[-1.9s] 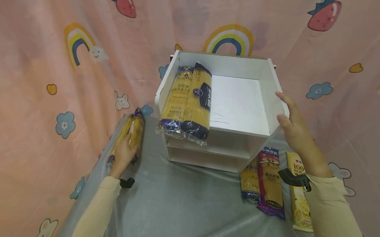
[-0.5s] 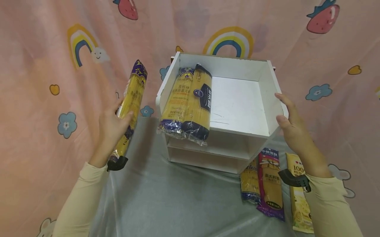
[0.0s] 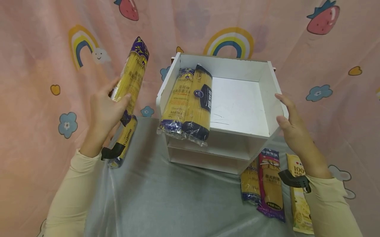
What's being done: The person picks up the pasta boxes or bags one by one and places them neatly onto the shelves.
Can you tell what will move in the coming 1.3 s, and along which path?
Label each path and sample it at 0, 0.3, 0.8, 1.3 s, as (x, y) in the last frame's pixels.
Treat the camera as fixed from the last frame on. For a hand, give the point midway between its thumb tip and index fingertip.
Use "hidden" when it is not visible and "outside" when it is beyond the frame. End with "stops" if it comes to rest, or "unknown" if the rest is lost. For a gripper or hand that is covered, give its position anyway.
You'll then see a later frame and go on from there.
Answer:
spaghetti bag with gold-patterned blue ends: (131, 80) (135, 73) (146, 64) (171, 62)
left hand: (132, 85) (135, 77) (148, 67) (171, 65)

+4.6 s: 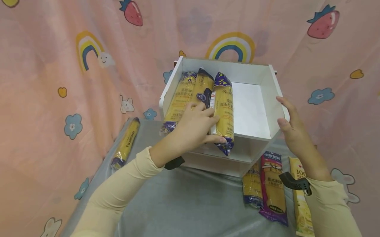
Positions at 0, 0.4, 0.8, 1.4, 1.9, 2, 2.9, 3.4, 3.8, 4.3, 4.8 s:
left hand: (227, 130) (231, 128) (233, 127) (212, 115) (177, 104) (168, 101) (136, 119) (134, 134) (134, 139) (133, 146) (133, 151)

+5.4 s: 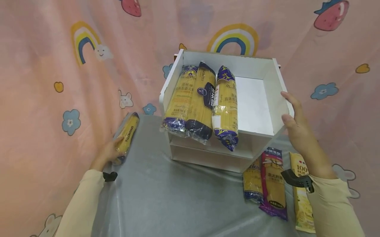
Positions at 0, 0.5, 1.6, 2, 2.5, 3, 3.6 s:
blue-ended Spaghetti 5 bag: (127, 137) (128, 133) (136, 91) (148, 78) (163, 71) (191, 67) (240, 80)
left hand: (130, 144) (132, 138) (133, 104) (142, 92) (154, 84) (185, 76) (236, 84)

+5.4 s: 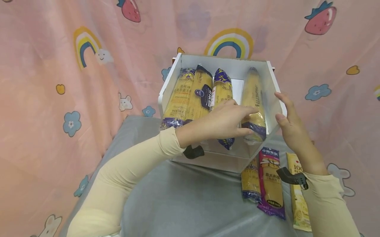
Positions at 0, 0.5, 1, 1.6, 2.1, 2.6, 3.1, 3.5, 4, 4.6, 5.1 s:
spaghetti bag with gold-patterned blue ends: (223, 100) (223, 100) (223, 100) (236, 106) (230, 108) (226, 110) stops
left hand: (260, 122) (251, 126) (247, 132) (259, 129) (261, 132) (256, 132) (262, 130) (259, 130) (203, 100) (171, 96) (173, 97)
right hand: (279, 102) (280, 102) (279, 102) (279, 102) (279, 102) (280, 102) (278, 102) (279, 102) (279, 102) (280, 102) (290, 106)

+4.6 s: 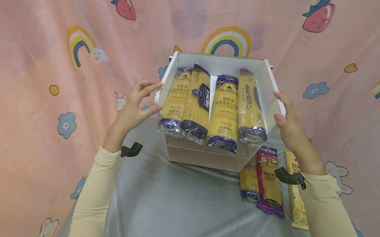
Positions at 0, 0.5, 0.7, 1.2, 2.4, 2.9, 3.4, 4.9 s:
pale yellow 100% durum pasta pack: (297, 191) (297, 191) (297, 191) (297, 191) (299, 186) (300, 187) (299, 187) (301, 182)
right hand: (278, 101) (289, 105) (292, 114) (302, 147) (307, 186) (305, 191) (301, 188) (309, 179)

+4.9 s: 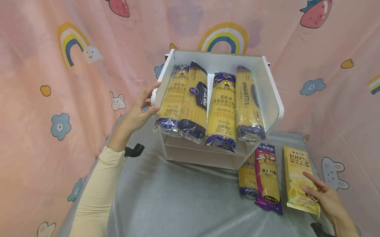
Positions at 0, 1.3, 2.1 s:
pale yellow 100% durum pasta pack: (300, 180) (333, 126) hidden
right hand: (307, 175) (345, 125) unknown

